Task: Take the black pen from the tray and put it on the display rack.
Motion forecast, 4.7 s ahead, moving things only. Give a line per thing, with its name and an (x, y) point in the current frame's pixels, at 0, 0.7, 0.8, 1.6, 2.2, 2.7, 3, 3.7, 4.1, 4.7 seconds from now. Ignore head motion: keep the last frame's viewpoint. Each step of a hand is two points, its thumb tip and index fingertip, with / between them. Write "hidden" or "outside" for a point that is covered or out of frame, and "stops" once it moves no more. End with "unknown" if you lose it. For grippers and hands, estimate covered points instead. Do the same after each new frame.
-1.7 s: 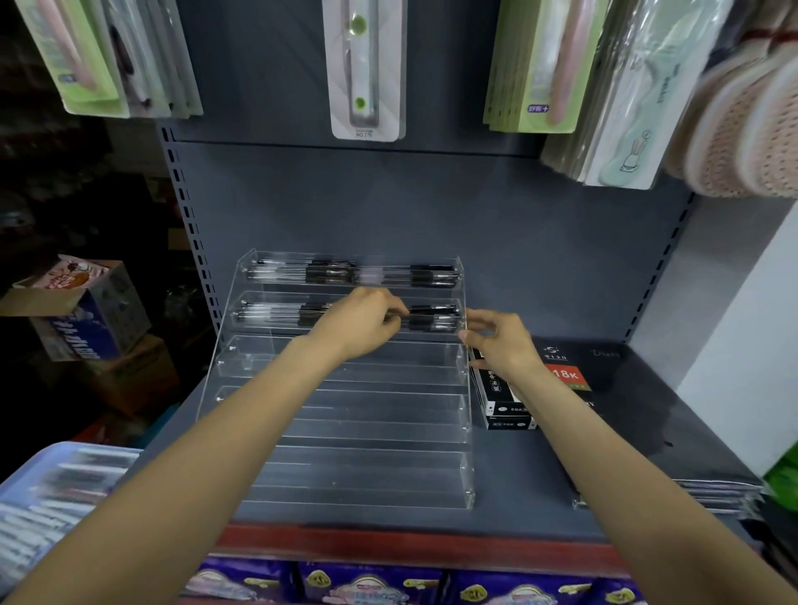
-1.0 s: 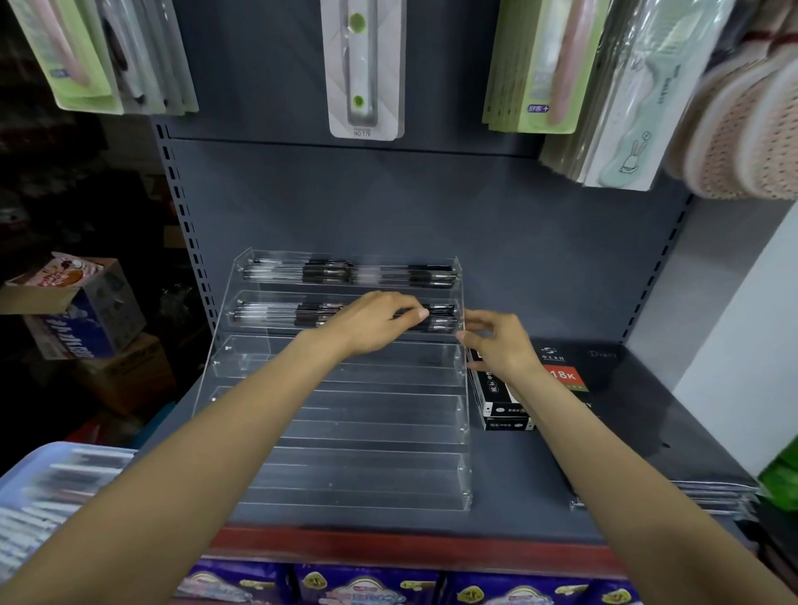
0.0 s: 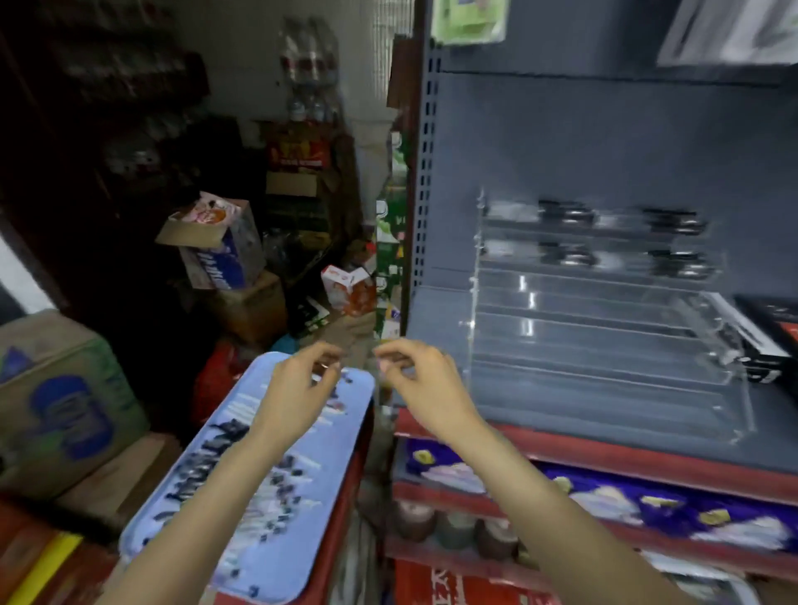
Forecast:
black capped clear pen: hidden hidden (239, 451) (254, 357) (536, 282) (531, 283) (528, 294) (553, 298) (553, 298) hidden
black capped clear pen: hidden hidden (236, 458) (240, 361) (501, 269) (505, 241) (525, 267) (545, 272) (524, 293) hidden
left hand: (338, 360)/(345, 355) (203, 474)/(218, 443) (202, 473)/(219, 443) (253, 358)/(259, 371) (507, 282)/(496, 301) (492, 252)/(499, 231) (508, 267)/(507, 263) (516, 267)/(517, 251) (478, 288)/(468, 269) (439, 295)/(441, 284)
right hand: (385, 364)/(372, 353) (266, 461)/(278, 451) (265, 460)/(273, 462) (278, 395)/(281, 398) (554, 271)/(553, 270) (570, 281)/(566, 277) (559, 293)/(559, 291) (583, 272)/(580, 265) (561, 293)/(560, 292) (486, 287)/(477, 277)

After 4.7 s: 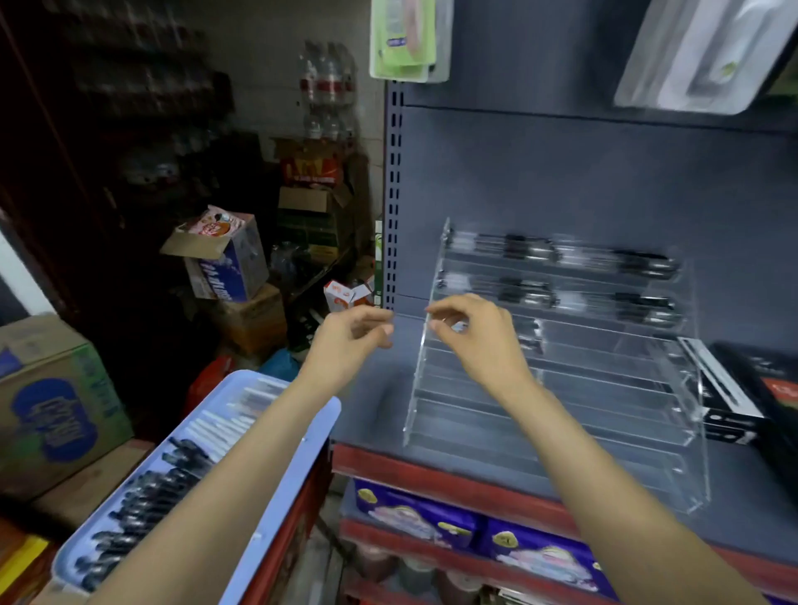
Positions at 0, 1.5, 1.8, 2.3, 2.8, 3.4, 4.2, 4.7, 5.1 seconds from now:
black capped clear pen: hidden (178, 468) (192, 392) (367, 313) (510, 311) (491, 335) (490, 339) hidden hidden
black capped clear pen: hidden (173, 473) (189, 396) (362, 316) (426, 294) (459, 296) (506, 311) (483, 332) (483, 334)
left hand: (387, 327)/(392, 316) (147, 465)/(150, 462) (173, 371)/(170, 382) (377, 319)/(375, 334) (426, 294)/(423, 308) (454, 296)/(459, 287) (439, 294)/(424, 272) (431, 318)/(424, 294) (430, 323)/(424, 298)
right hand: (432, 323)/(425, 312) (210, 486)/(209, 488) (201, 422)/(204, 418) (399, 313)/(402, 286) (565, 310)/(561, 303) (533, 331)/(524, 332) (560, 316)/(552, 308) (538, 333)/(522, 328) (520, 342)/(514, 330)

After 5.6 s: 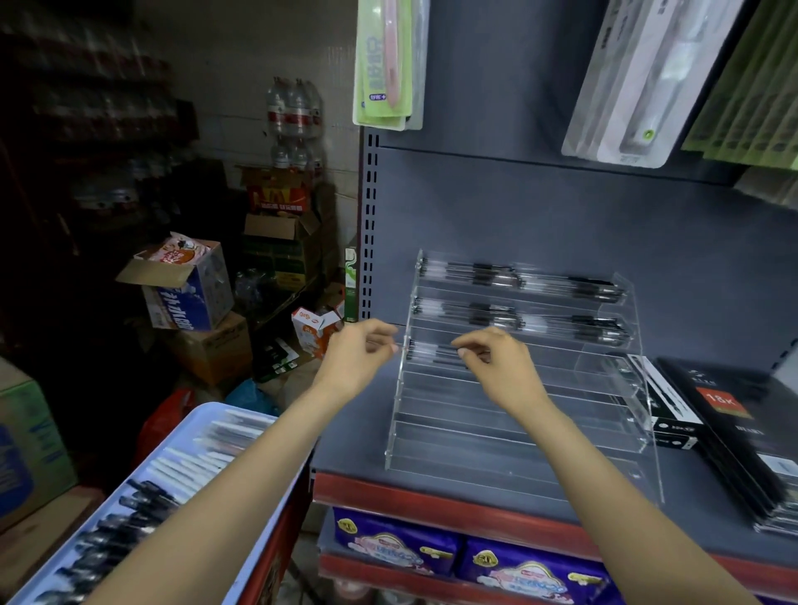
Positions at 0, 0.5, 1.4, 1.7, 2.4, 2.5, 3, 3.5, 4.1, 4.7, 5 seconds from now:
black capped clear pen: hidden hidden (150, 509) (147, 512) (265, 390) (333, 370) (558, 361) (585, 369) stops
black capped clear pen: hidden hidden (145, 516) (139, 519) (248, 391) (315, 374) (521, 356) (521, 344) (549, 348) (579, 368) (577, 368)
left hand: (394, 343)/(396, 327) (153, 444)/(171, 434) (104, 520)/(133, 498) (108, 512)/(132, 497) (264, 391)/(232, 412) (321, 388)/(301, 409) (528, 372)/(519, 377) (526, 349)/(518, 343) (551, 351)/(548, 335) (574, 368)/(571, 361) (556, 365)/(552, 360)
right hand: (461, 351)/(450, 344) (219, 439)/(211, 432) (184, 520)/(191, 518) (191, 524)/(180, 531) (276, 410)/(282, 407) (346, 378)/(354, 357) (595, 358)/(597, 351) (633, 354)/(642, 338) (642, 356)/(644, 337) (649, 355)/(643, 341) (634, 362)/(628, 343)

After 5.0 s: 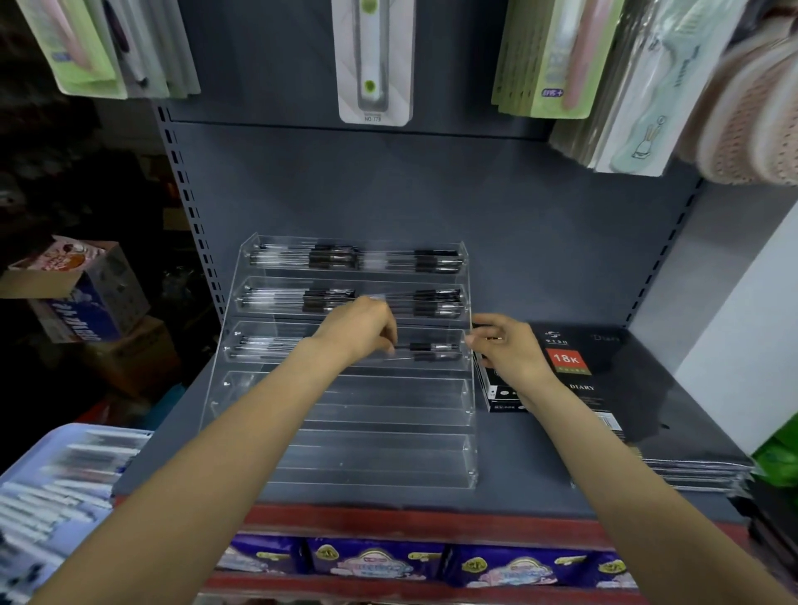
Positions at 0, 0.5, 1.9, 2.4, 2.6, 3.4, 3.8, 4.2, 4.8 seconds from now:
black capped clear pen: hidden hidden outside outside outside (107, 368) (356, 343) (419, 316) (418, 348)
black capped clear pen: hidden hidden outside outside outside (85, 381) (331, 349) (367, 316) (365, 333)
left hand: (395, 346)/(394, 341) (404, 341)/(408, 337) outside outside outside (98, 382)/(91, 402) (335, 364)/(320, 378) (365, 332)/(358, 332) (361, 340)/(362, 336)
right hand: (465, 335)/(466, 316) (467, 336)/(466, 317) (17, 569)/(36, 553) (44, 565)/(9, 578) (38, 565)/outside (90, 422)/(100, 424) (379, 339)/(374, 340) (446, 310)/(448, 309) (459, 335)/(470, 308)

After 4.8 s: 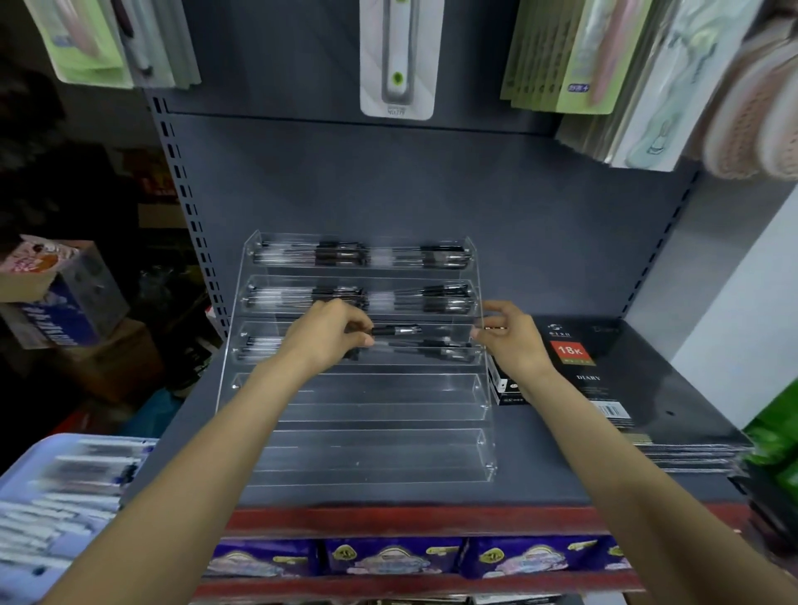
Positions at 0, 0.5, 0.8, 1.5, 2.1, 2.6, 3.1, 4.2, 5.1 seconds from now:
black capped clear pen: (378, 331) (386, 331) (404, 322) (429, 347) (441, 350) (438, 348) hidden hidden hidden
left hand: (374, 338)/(374, 334) (382, 337)/(379, 325) (391, 327)/(396, 317) (411, 347)/(420, 343) (440, 349)/(444, 347) (397, 335)/(404, 321) (28, 502)/(47, 495) outside outside
right hand: (471, 330)/(479, 303) (472, 329)/(480, 301) (473, 331)/(480, 302) (476, 340)/(472, 311) (481, 348)/(474, 316) (478, 343)/(477, 314) (107, 483)/(101, 468) (35, 580)/(37, 559) outside

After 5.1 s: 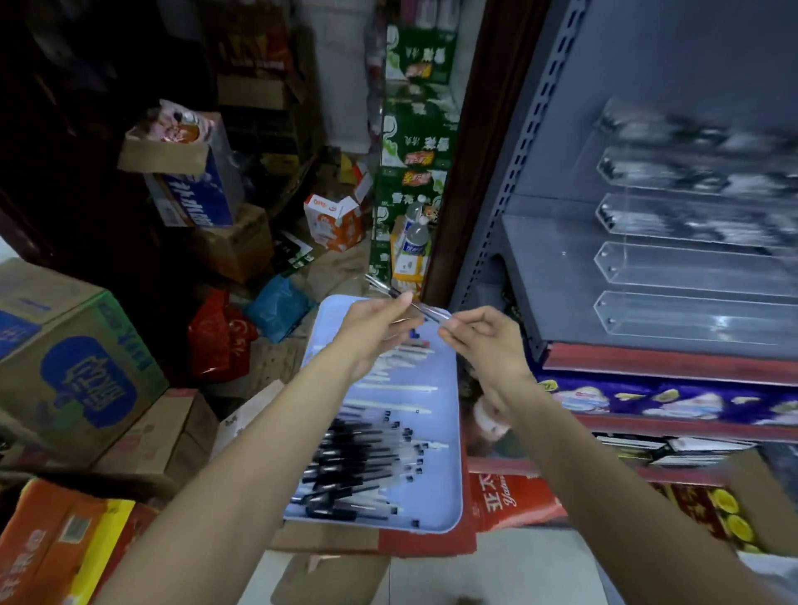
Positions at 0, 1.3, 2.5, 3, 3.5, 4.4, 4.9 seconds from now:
black capped clear pen: (414, 304) (706, 193) (705, 218) (705, 218) hidden hidden hidden
black capped clear pen: (407, 301) (673, 176) (724, 183) (667, 211) (665, 213) hidden hidden
left hand: (411, 295)/(417, 307) (661, 177)/(666, 169) (700, 182)/(698, 173) (639, 204)/(617, 180) (638, 201)/(624, 177) (313, 381)/(323, 375) (291, 416)/(307, 386)
right hand: (450, 324)/(453, 324) (726, 200)/(723, 197) (754, 185)/(752, 179) (715, 207)/(708, 204) (711, 210)/(705, 203) (404, 366)/(389, 358) (387, 406)/(383, 404)

